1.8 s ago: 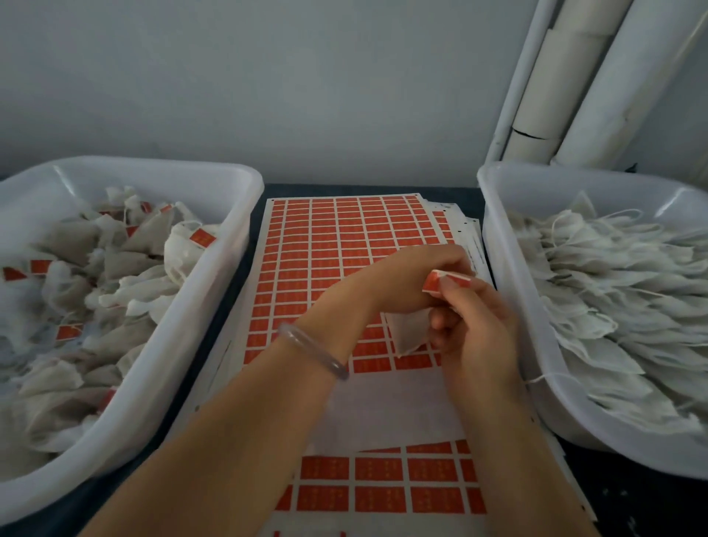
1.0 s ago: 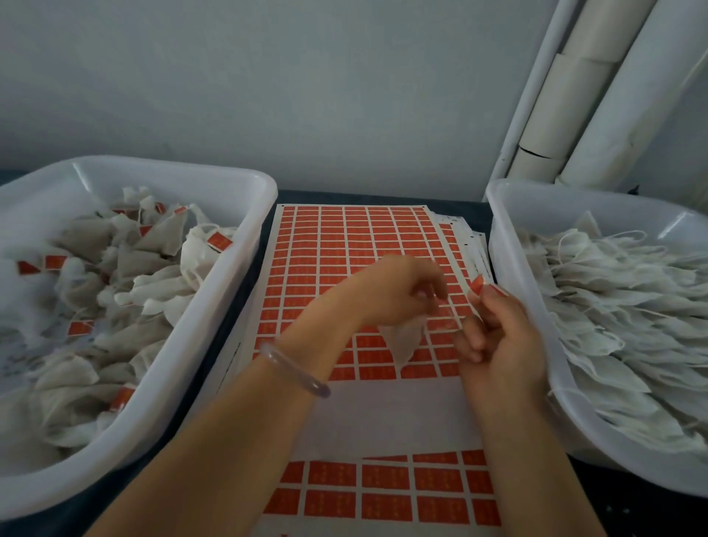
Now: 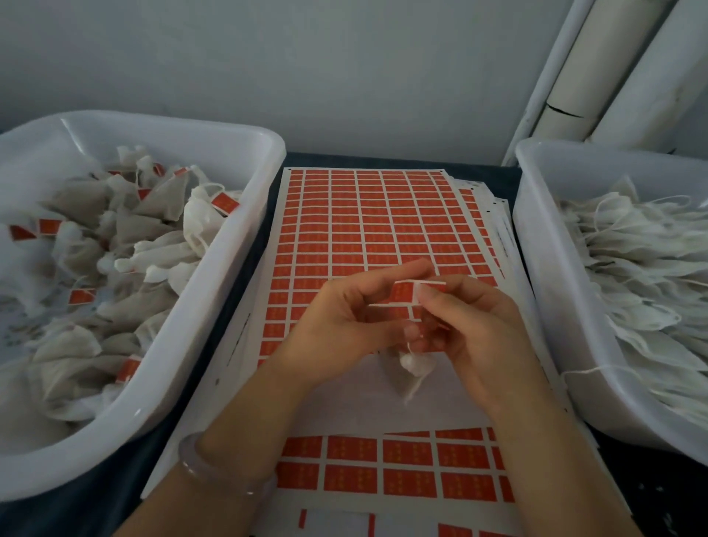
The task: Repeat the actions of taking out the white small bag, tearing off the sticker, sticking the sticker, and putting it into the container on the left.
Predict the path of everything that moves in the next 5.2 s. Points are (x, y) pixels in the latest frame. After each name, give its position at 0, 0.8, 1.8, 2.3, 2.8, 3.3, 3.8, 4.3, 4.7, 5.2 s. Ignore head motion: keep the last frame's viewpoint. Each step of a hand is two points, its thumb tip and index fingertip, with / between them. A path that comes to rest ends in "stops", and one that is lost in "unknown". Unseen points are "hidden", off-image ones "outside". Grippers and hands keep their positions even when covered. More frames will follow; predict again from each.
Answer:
small white drawstring bag: (409, 369) (412, 376) (411, 365) (412, 364) (412, 364) (412, 364) (412, 365) (407, 368) (409, 365) (351, 273)
red sticker label: (409, 291) (403, 307) (416, 288) (415, 287) (413, 286) (413, 286) (404, 289) (397, 288) (391, 285) (335, 227)
left hand: (411, 327)/(429, 263) (417, 335)/(429, 257) (400, 287)/(413, 276) (404, 291)/(418, 267) (404, 289)/(420, 270) (404, 292)/(417, 276) (404, 289)/(408, 282) (400, 293)/(400, 292) (391, 284)/(396, 284) (263, 212)/(290, 196)
right hand: (423, 297)/(404, 287) (403, 305)/(403, 302) (424, 300)/(418, 283) (429, 292)/(421, 287) (426, 289)/(429, 270) (427, 290)/(423, 260) (403, 291)/(407, 291) (395, 294)/(389, 298) (390, 298)/(381, 281) (328, 233)/(329, 226)

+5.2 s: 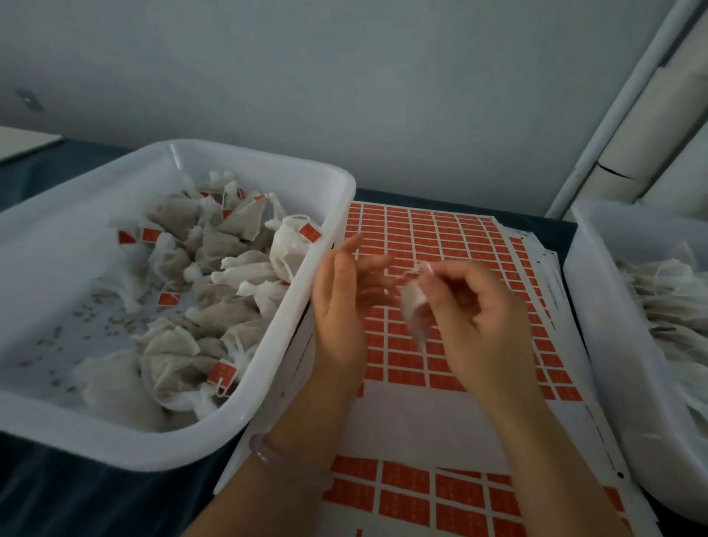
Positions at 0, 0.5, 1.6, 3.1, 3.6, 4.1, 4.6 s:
small white drawstring bag: (416, 308) (307, 224) stops
small white drawstring bag: hidden hidden (691, 332) (456, 362) (489, 337) (445, 344) (443, 329)
left hand: (353, 247)/(371, 233) (376, 267)/(357, 230) (671, 326)/(685, 309) (436, 305)/(450, 314) (491, 334)/(508, 354) (456, 312)/(457, 300) (444, 318)/(453, 308)
right hand: (416, 274)/(416, 267) (346, 196)/(344, 202) outside/(697, 305) (444, 315)/(447, 306) (487, 313)/(493, 300) (465, 313)/(459, 308) (453, 331)/(451, 339)

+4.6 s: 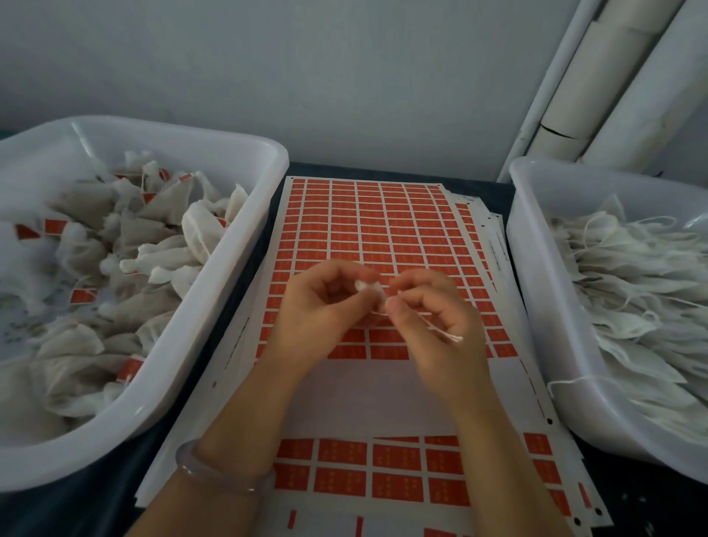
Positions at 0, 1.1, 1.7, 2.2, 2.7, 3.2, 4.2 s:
small white drawstring bag: (373, 299) (362, 334) (387, 369) (383, 356) (381, 373) (383, 355) (380, 359)
left hand: (377, 289)/(384, 277) (380, 279)/(380, 305) (399, 317)/(400, 320) (381, 302)/(391, 307) (390, 316)/(393, 321) (384, 313)/(376, 300) (386, 310)/(397, 299)
right hand: (379, 300)/(378, 309) (353, 323)/(351, 313) (394, 299)/(379, 299) (393, 315)/(377, 300) (374, 329)/(367, 325) (390, 320)/(394, 325) (378, 318)/(398, 310)

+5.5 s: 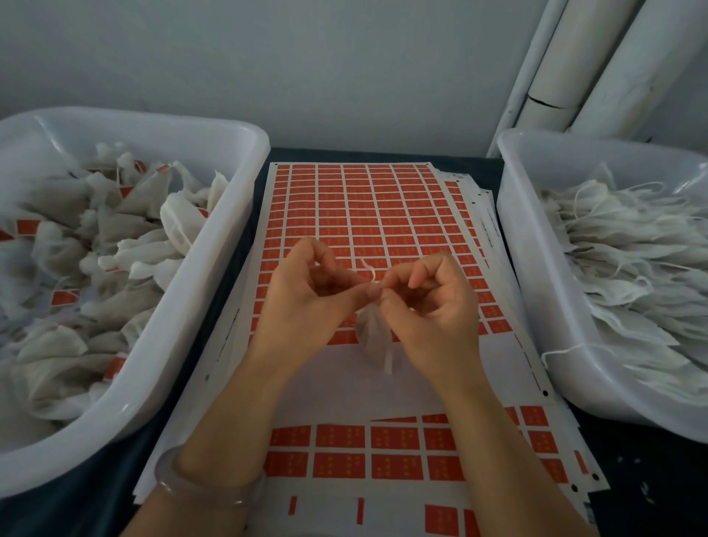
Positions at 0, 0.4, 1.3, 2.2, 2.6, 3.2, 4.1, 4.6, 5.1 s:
small white drawstring bag: (375, 334) (375, 332) (371, 335) (379, 322) (376, 319) (388, 325) (382, 340) (366, 336) (349, 338)
left hand: (377, 288)/(350, 273) (377, 287)/(389, 284) (366, 285)/(378, 301) (375, 287)/(379, 276) (370, 292)/(376, 278) (377, 297)/(384, 297) (373, 323)/(384, 311) (365, 295)/(367, 313) (368, 291)/(367, 309)
right hand: (375, 293)/(401, 286) (373, 291)/(402, 294) (382, 282)/(386, 285) (381, 267)/(364, 260) (379, 270)/(380, 270) (382, 262)/(364, 261) (356, 300)/(371, 314) (386, 270)/(380, 290) (409, 257)/(377, 281)

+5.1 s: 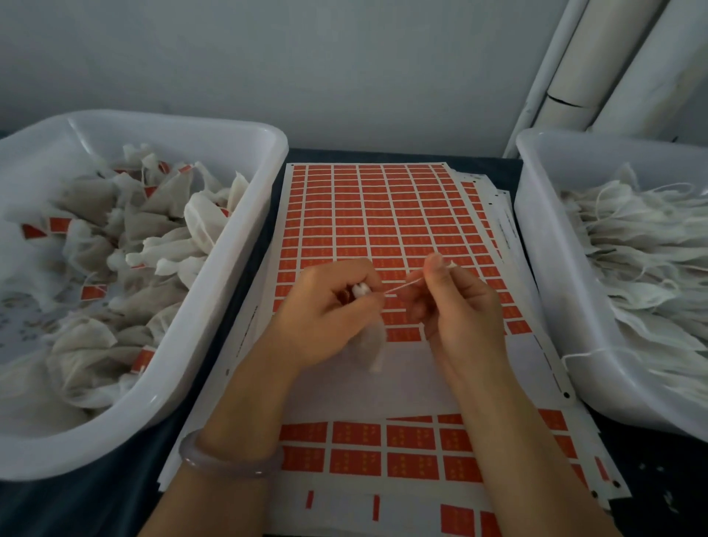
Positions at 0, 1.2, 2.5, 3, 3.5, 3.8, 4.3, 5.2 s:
small white drawstring bag: (368, 335) (433, 283) stops
sheet of red stickers: (378, 255) (421, 253) (408, 252) (395, 252) (393, 252) (393, 253) (391, 254) (388, 256)
left hand: (386, 290)/(384, 308) (358, 345)/(363, 302) (351, 307)/(359, 295) (352, 321)/(354, 301) (357, 328)/(351, 310) (350, 318)/(351, 313) (347, 319)/(346, 324) (353, 356)/(349, 343)
right hand: (428, 257)/(395, 280) (352, 330)/(363, 298) (336, 376)/(355, 288) (349, 388)/(348, 294) (351, 375)/(344, 307) (342, 362)/(346, 313) (342, 365)/(341, 312) (341, 368)/(344, 329)

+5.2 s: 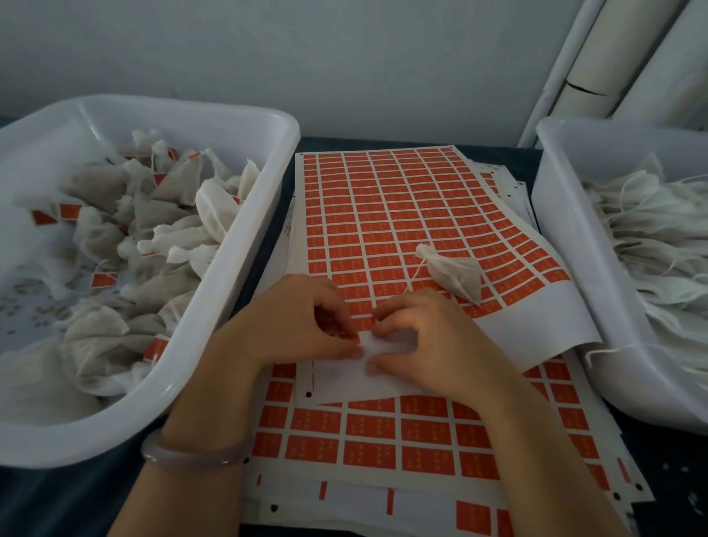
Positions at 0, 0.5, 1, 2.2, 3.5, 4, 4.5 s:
small white drawstring bag: (454, 273) (454, 273) (454, 273) (454, 273) (434, 281) (412, 319) (412, 320)
red sticker label: (363, 326) (363, 326) (362, 325) (396, 298) (440, 254) (448, 245) (435, 259)
left hand: (367, 348)/(363, 335) (365, 332)/(359, 338) (363, 334)/(359, 335) (385, 292)/(391, 300) (411, 298)/(433, 278) (406, 273)/(388, 267) (408, 273)/(424, 246)
right hand: (355, 360)/(357, 320) (356, 362)/(356, 327) (355, 365)/(356, 325) (403, 289)/(383, 297) (445, 255)/(437, 256) (447, 251)/(452, 248) (439, 267)/(426, 265)

